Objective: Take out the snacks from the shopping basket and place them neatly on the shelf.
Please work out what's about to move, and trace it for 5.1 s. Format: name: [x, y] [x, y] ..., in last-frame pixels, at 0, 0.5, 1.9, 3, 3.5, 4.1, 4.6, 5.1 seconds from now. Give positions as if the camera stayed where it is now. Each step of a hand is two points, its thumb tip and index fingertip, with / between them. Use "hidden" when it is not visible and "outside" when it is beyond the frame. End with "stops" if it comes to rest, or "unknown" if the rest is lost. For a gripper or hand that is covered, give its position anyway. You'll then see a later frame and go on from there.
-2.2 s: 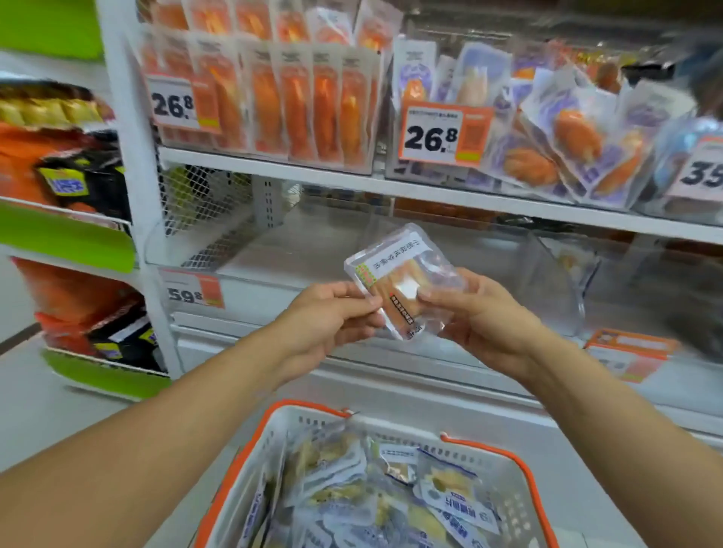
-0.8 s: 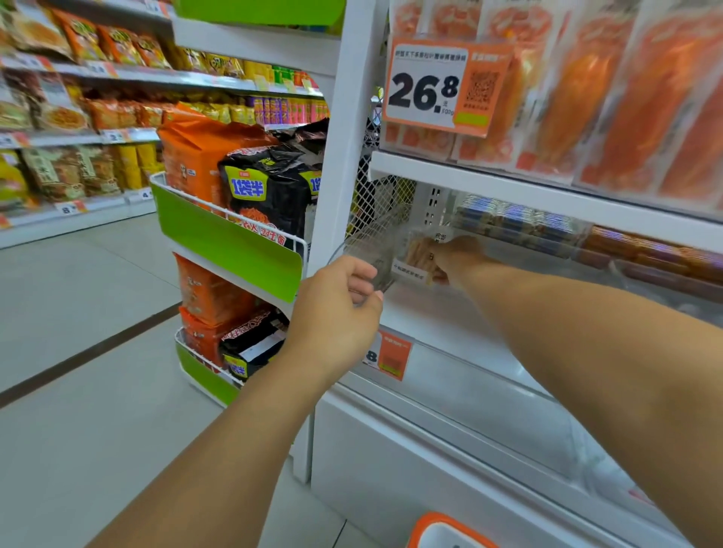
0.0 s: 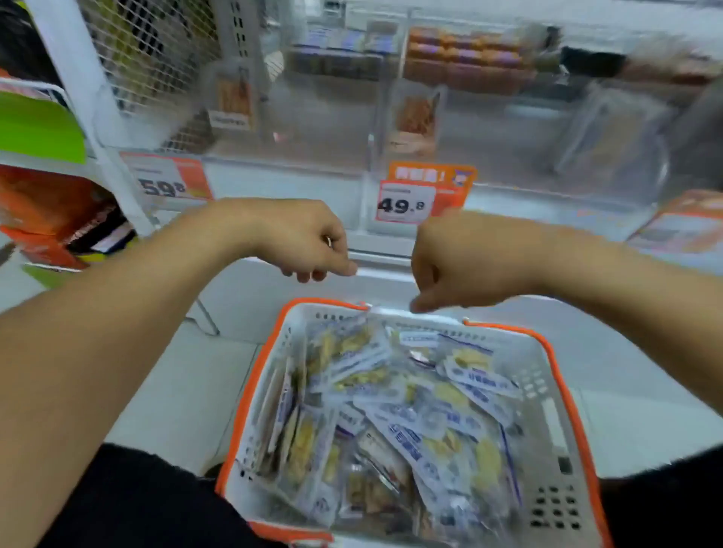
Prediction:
white and blue packet of yellow fish slices: [474, 458] [495, 460] outside [661, 147] [661, 147] [661, 147] [661, 147] hidden
white and blue packet of yellow fish slices: hidden hidden hidden [512, 374] [471, 397] [631, 275] outside [632, 151]
left hand: [360, 269]/[340, 273] [453, 480]/[452, 432] [673, 139]/[673, 130] [571, 280]/[569, 280] [456, 404]/[451, 403] [602, 254]/[614, 255] [659, 100]/[661, 128] [621, 127]/[622, 144]
right hand: [413, 302]/[448, 295] [501, 483]/[497, 476] outside outside [527, 409]/[525, 407] [626, 278]/[642, 275] outside [634, 166]/[667, 166]

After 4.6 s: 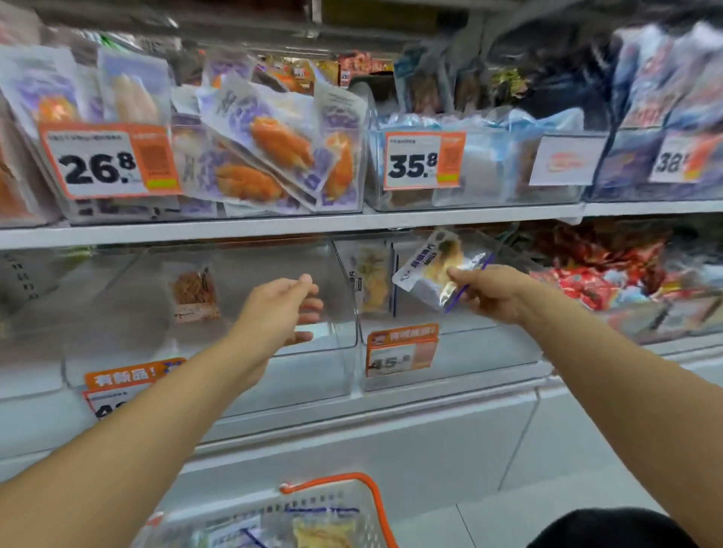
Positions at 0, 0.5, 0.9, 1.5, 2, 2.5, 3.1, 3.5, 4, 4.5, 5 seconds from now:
white and blue packet of yellow fish slices: [442, 269] [372, 282] [373, 282] [365, 296] [365, 296] hidden hidden hidden hidden hidden hidden
white and blue packet of yellow fish slices: [324, 530] [324, 530] [324, 530] [316, 536] [286, 483] [377, 290] [379, 294] [372, 285] [381, 275] stops
clear packet of brown dried fish: hidden hidden hidden hidden outside outside outside outside outside outside [217, 454]
left hand: [305, 274]/[319, 291] [311, 286]/[322, 296] [311, 288]/[318, 298] outside [270, 515]/[283, 520] [355, 293]/[350, 304] [306, 282]/[312, 296] [315, 285]/[320, 297] [305, 331]/[302, 337] outside [127, 542]/[168, 468]
right hand: [445, 278]/[454, 283] [376, 293]/[399, 288] [386, 289]/[414, 290] outside/[336, 534] [275, 508]/[304, 539] [394, 315]/[399, 321] [382, 312]/[389, 300] [368, 308]/[384, 293] [399, 278]/[429, 292] outside/[325, 547] [238, 466]/[222, 456]

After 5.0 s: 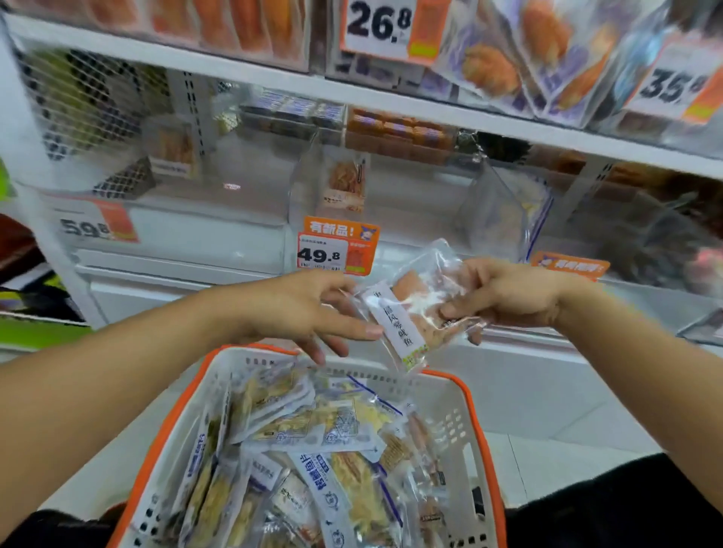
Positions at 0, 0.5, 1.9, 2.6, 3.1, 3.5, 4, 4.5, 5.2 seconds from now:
clear packet of brown dried fish: [416, 305] [233, 174] [164, 195] stops
white and blue packet of yellow fish slices: [271, 398] [271, 398] [271, 398] [271, 398] [315, 323] [424, 228] [560, 217] [511, 226] [514, 235]
left hand: [376, 337]/[374, 304] [153, 153]/[147, 166] [206, 244]/[191, 256] [267, 370]/[260, 365] [282, 346]/[292, 316] [395, 223]/[410, 227] [499, 199]/[501, 209] [478, 195]/[484, 206] [478, 213]/[477, 222]
right hand: [440, 318]/[429, 306] [241, 168]/[241, 173] [158, 149]/[188, 169] [305, 399]/[308, 360] [315, 296]/[332, 308] [468, 225]/[456, 227] [594, 222]/[591, 223] [532, 225]/[529, 235] [529, 253]/[537, 260]

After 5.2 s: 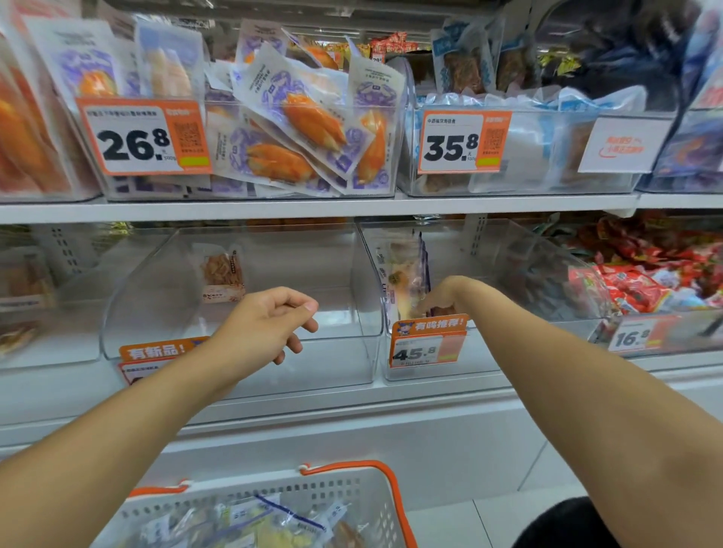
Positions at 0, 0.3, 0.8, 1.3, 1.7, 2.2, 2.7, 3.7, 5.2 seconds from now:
clear packet of brown dried fish: [16, 339] [16, 339] [16, 339] [16, 339] [16, 339] [16, 339] [16, 339] [16, 339] outside
white and blue packet of yellow fish slices: [404, 292] [403, 279] [399, 278] [401, 291] [397, 279] [401, 273] stops
left hand: [312, 300]/[318, 309] [316, 292]/[323, 300] [330, 293]/[336, 301] [350, 293]/[354, 300] [350, 287]/[355, 293] [356, 284]/[360, 290] [343, 285]/[347, 290] outside outside
right hand: [414, 311]/[428, 315] [400, 290]/[412, 293] [396, 291]/[402, 289] [408, 304]/[412, 302] [391, 305]/[408, 288] [391, 294]/[412, 286] [433, 276]/[466, 263] outside/[278, 526] outside

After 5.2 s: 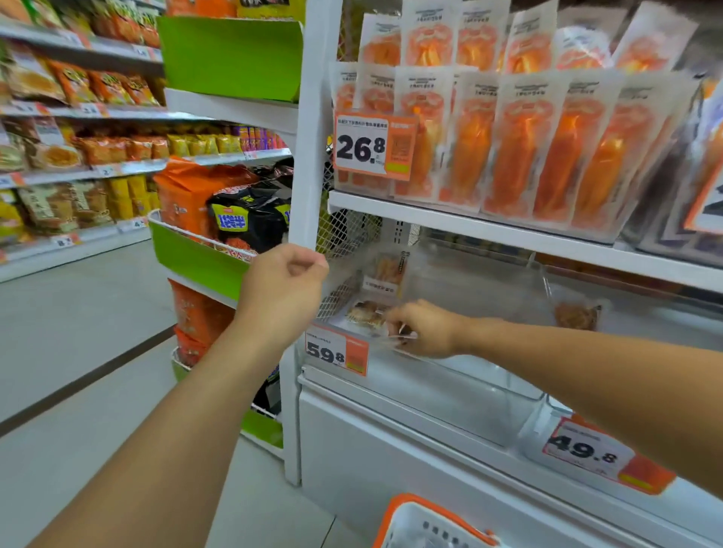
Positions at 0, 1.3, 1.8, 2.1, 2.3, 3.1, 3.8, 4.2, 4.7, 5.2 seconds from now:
clear packet of brown dried fish: [371, 318] [382, 271] stops
white and blue packet of yellow fish slices: outside outside outside outside [604, 545] outside outside outside outside outside
left hand: [323, 261]/[328, 259] [360, 272]/[362, 278] outside outside outside outside outside outside outside outside
right hand: [402, 344]/[405, 340] [375, 284]/[420, 261] outside outside outside outside outside outside outside outside

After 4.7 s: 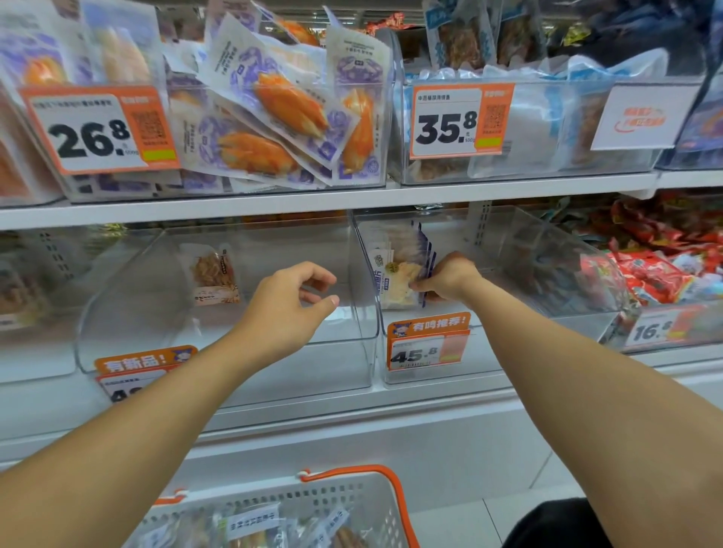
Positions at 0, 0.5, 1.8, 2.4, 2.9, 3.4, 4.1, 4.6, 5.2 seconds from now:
clear packet of brown dried fish: hidden hidden outside [258, 512] [98, 363] outside outside outside outside
left hand: [336, 295]/[336, 283] [349, 290]/[347, 280] outside outside/[202, 474] [81, 399]/[91, 376] outside outside outside outside/[61, 542]
right hand: [409, 286]/[427, 285] [409, 284]/[428, 284] outside [270, 463]/[256, 471] [114, 392]/[123, 377] outside outside outside outside

